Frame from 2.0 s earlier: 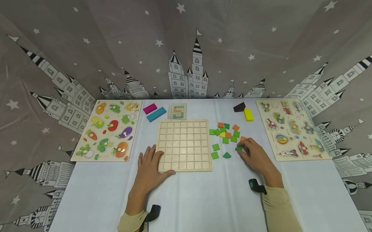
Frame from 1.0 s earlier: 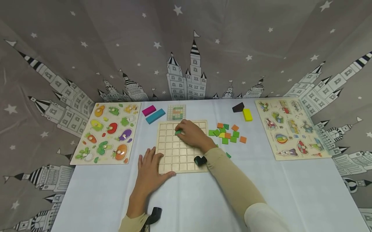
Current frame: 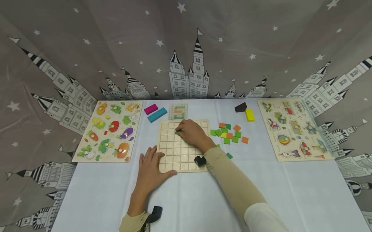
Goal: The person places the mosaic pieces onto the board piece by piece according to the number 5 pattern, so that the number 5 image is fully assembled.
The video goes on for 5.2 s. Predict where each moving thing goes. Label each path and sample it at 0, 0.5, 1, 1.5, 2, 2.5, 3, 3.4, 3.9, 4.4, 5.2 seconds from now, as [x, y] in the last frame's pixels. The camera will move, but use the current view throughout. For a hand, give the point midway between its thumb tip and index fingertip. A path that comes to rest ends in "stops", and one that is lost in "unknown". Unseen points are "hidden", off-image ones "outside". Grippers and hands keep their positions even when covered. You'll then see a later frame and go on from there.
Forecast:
orange square tile: [245, 140] [245, 140] [245, 140] [245, 140] [245, 140] [244, 139] [224, 136] [188, 137] [176, 137] stops
right hand: [169, 132] [172, 133] [197, 134] [236, 140] [237, 140] [237, 139] [215, 135] [180, 137] [167, 139] [169, 139] [175, 140]

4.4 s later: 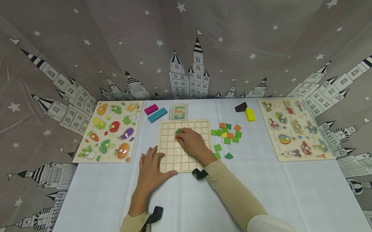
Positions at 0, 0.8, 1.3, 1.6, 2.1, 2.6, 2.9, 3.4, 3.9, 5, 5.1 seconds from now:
orange square tile: [238, 128] [238, 128] [238, 128] [237, 128] [243, 129] [246, 133] [246, 133] [238, 133] [210, 136] [177, 144] [177, 144]
right hand: [169, 139] [175, 140] [213, 132] [231, 130] [237, 130] [240, 132] [239, 133] [231, 133] [201, 137] [169, 146] [169, 146]

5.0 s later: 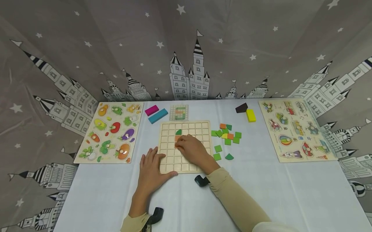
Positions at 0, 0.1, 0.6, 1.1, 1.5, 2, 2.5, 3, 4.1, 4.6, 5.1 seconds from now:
orange square tile: [223, 126] [223, 126] [223, 126] [223, 126] [223, 126] [223, 126] [222, 126] [204, 133] [185, 145] stops
right hand: [169, 147] [169, 147] [172, 147] [189, 141] [215, 126] [216, 125] [215, 125] [196, 134] [176, 146] [178, 146] [180, 146]

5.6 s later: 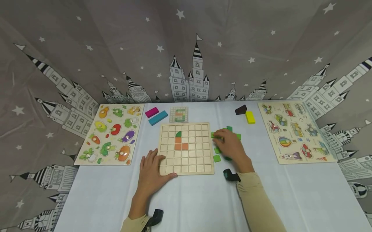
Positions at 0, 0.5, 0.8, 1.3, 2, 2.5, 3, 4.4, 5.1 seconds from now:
orange square tile: [230, 138] [229, 138] [229, 138] [229, 138] [211, 142] [193, 146] stops
right hand: [205, 138] [223, 138] [221, 137] [221, 137] [203, 142] [185, 146] [183, 147] [195, 148] [229, 145]

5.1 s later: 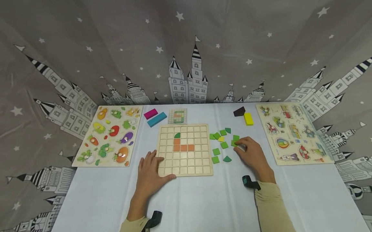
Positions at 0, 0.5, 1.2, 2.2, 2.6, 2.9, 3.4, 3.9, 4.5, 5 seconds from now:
light green square tile: [234, 143] [233, 147] [214, 140] [184, 135] stops
right hand: [227, 146] [227, 148] [206, 140] [176, 135] [175, 135] [175, 135] [179, 136] [210, 136] [230, 138] [230, 138]

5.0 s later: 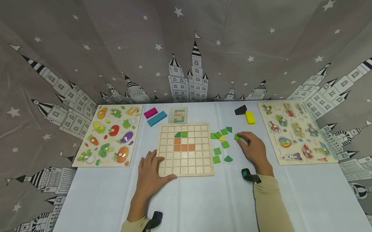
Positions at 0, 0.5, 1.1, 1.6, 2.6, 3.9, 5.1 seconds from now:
light green square tile: [237, 137] [238, 137] [232, 134] [200, 134] [191, 134] stops
right hand: [231, 137] [231, 137] [224, 134] [192, 133] [183, 134] [220, 146] [216, 142]

